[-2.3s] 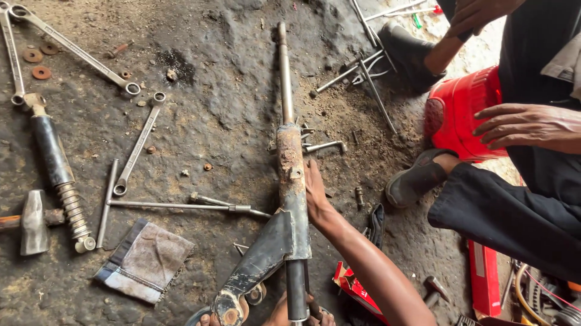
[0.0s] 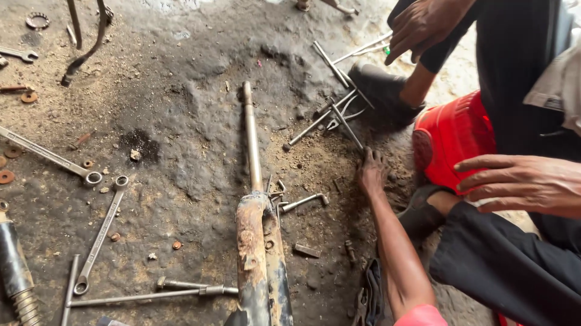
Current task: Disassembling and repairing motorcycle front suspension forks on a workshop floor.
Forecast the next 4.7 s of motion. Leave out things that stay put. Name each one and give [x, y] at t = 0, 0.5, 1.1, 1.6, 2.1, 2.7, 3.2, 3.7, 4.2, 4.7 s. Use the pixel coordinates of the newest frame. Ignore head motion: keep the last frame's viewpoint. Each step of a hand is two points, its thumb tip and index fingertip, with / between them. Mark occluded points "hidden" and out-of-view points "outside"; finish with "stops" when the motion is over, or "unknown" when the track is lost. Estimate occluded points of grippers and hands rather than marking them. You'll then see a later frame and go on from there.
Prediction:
rusty motorcycle front fork assembly: hidden hidden outside outside outside [276, 309] [269, 295] [269, 293] [269, 293] [270, 281]
long-handled socket wrench: [348, 128] [358, 182] outside outside outside outside outside outside outside outside
right hand: [358, 159]/[369, 144] [358, 213]/[356, 220] outside outside outside [287, 256]/[270, 250] [274, 241]/[272, 231] [277, 240]/[279, 241] [270, 236]/[277, 241] [276, 228]/[277, 225]

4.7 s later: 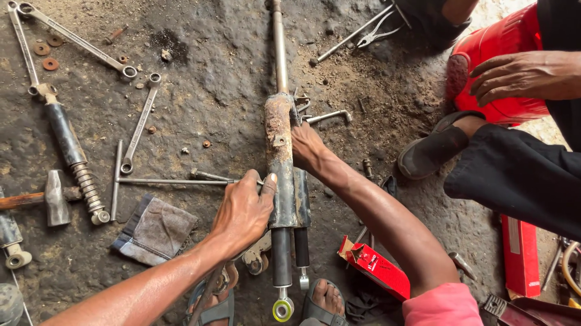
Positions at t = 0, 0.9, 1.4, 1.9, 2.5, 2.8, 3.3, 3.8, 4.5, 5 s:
right hand: [289, 138]/[290, 136] [288, 145]/[294, 143] [288, 143]/[301, 143] [288, 145]/[294, 145] [289, 141]/[298, 141] [287, 146]/[288, 141] [291, 153]/[298, 146] [280, 149]/[284, 146] [284, 146]/[286, 141] [282, 149]/[278, 142]

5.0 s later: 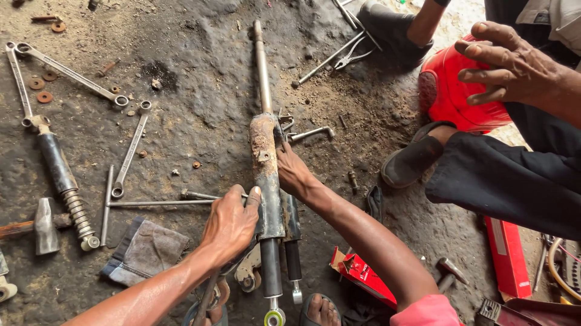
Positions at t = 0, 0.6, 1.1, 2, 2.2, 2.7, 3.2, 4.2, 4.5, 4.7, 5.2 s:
rusty motorcycle front fork assembly: [266, 170] [266, 169] [269, 169] [280, 184] [269, 174] [264, 182] stops
long-handled socket wrench: [218, 265] [218, 262] [220, 262] [370, 181] [378, 174] [326, 142] [324, 149] [292, 192] [282, 204] [276, 213] [314, 139]
left hand: [259, 191]/[245, 211] [259, 189]/[243, 209] [260, 187]/[244, 208] [274, 110]/[277, 127] [231, 138]/[231, 149] [243, 165]/[251, 175] [258, 147]/[270, 160] [275, 165]/[281, 157] [265, 161]/[270, 156] [258, 168]/[262, 155] [255, 158]/[258, 155]
right hand: [273, 167]/[269, 160] [272, 165]/[269, 158] [276, 166]/[276, 162] [362, 184]/[355, 172] [355, 169]/[360, 171] [301, 148]/[311, 155] [301, 150]/[312, 153] [255, 223]/[250, 223] [256, 221]/[250, 231] [262, 227]/[262, 215] [314, 141]/[311, 146]

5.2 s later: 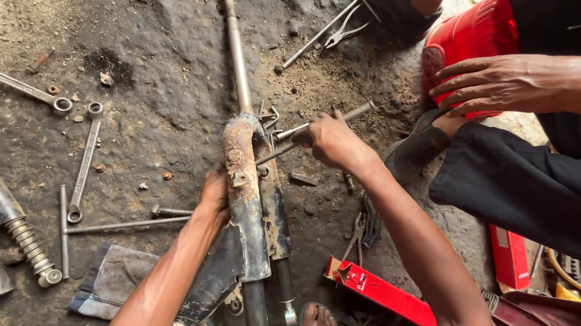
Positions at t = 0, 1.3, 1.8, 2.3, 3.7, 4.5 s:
rusty motorcycle front fork assembly: [247, 192] [250, 201] [249, 207] [244, 205] [243, 210] [241, 198]
long-handled socket wrench: [311, 136] hidden [308, 226] [312, 146] [300, 234] [300, 133]
left hand: [239, 163]/[242, 156] [249, 160]/[260, 164] [246, 184]/[246, 170] [241, 172]/[247, 168] [241, 183]/[244, 170] [236, 167]/[244, 166]
right hand: [312, 139]/[308, 144] [257, 258]/[254, 237] [304, 241]/[298, 227] [318, 145]/[303, 149] [292, 243]/[292, 236] [303, 136]/[291, 138]

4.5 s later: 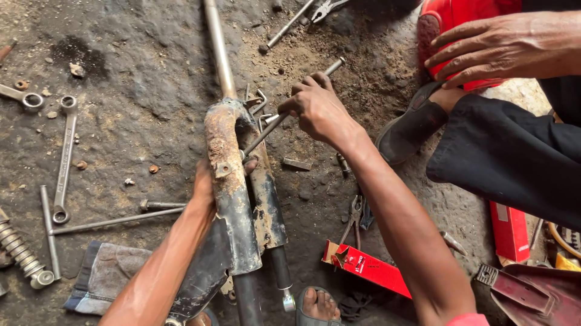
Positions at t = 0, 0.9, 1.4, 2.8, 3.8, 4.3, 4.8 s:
rusty motorcycle front fork assembly: [232, 183] [232, 196] stops
long-handled socket wrench: [291, 110] [293, 217] [263, 227] hidden [314, 172] [306, 214] [293, 233]
left hand: [225, 150]/[234, 149] [225, 154]/[241, 157] [235, 164]/[241, 160] [222, 159]/[241, 157] [214, 169]/[235, 169] [228, 161]/[242, 163] [230, 163]/[241, 168]
right hand: [295, 114]/[283, 116] [299, 233]/[290, 222] [256, 245]/[263, 245] [203, 271]/[210, 247] [309, 179]/[299, 172] [302, 218]/[292, 206] [290, 235]/[279, 217]

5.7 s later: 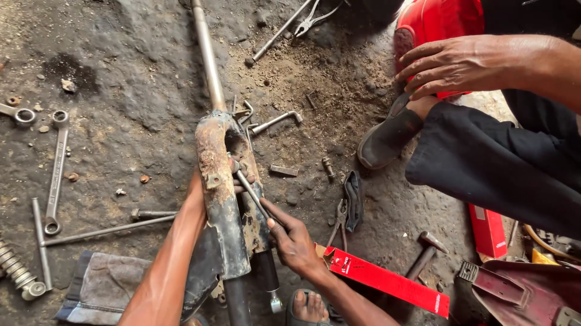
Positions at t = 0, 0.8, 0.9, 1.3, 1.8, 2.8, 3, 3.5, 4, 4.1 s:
rusty motorcycle front fork assembly: [221, 192] [220, 195] [220, 196] [221, 197] [224, 193] [232, 177] [234, 173] [222, 176] [229, 202] [228, 201]
long-handled socket wrench: [269, 219] [267, 207] [266, 207] [265, 207] [261, 200] [263, 215] [255, 231] [328, 173] [338, 167] [338, 167]
left hand: [227, 159]/[236, 162] [236, 158]/[237, 160] [236, 157]/[237, 159] [238, 156]/[237, 157] [240, 153]/[240, 155] [211, 146]/[219, 162] [247, 170]/[220, 167] [241, 178]/[238, 173] [245, 223]/[221, 193] [243, 229]/[218, 197]
right hand: [267, 222]/[262, 200] [264, 223]/[261, 201] [262, 224]/[260, 201] [259, 226]/[258, 203] [254, 226]/[257, 201] [260, 215]/[250, 211] [257, 219]/[251, 212] [317, 174]/[320, 169] [245, 191]/[256, 164] [239, 194]/[253, 162]

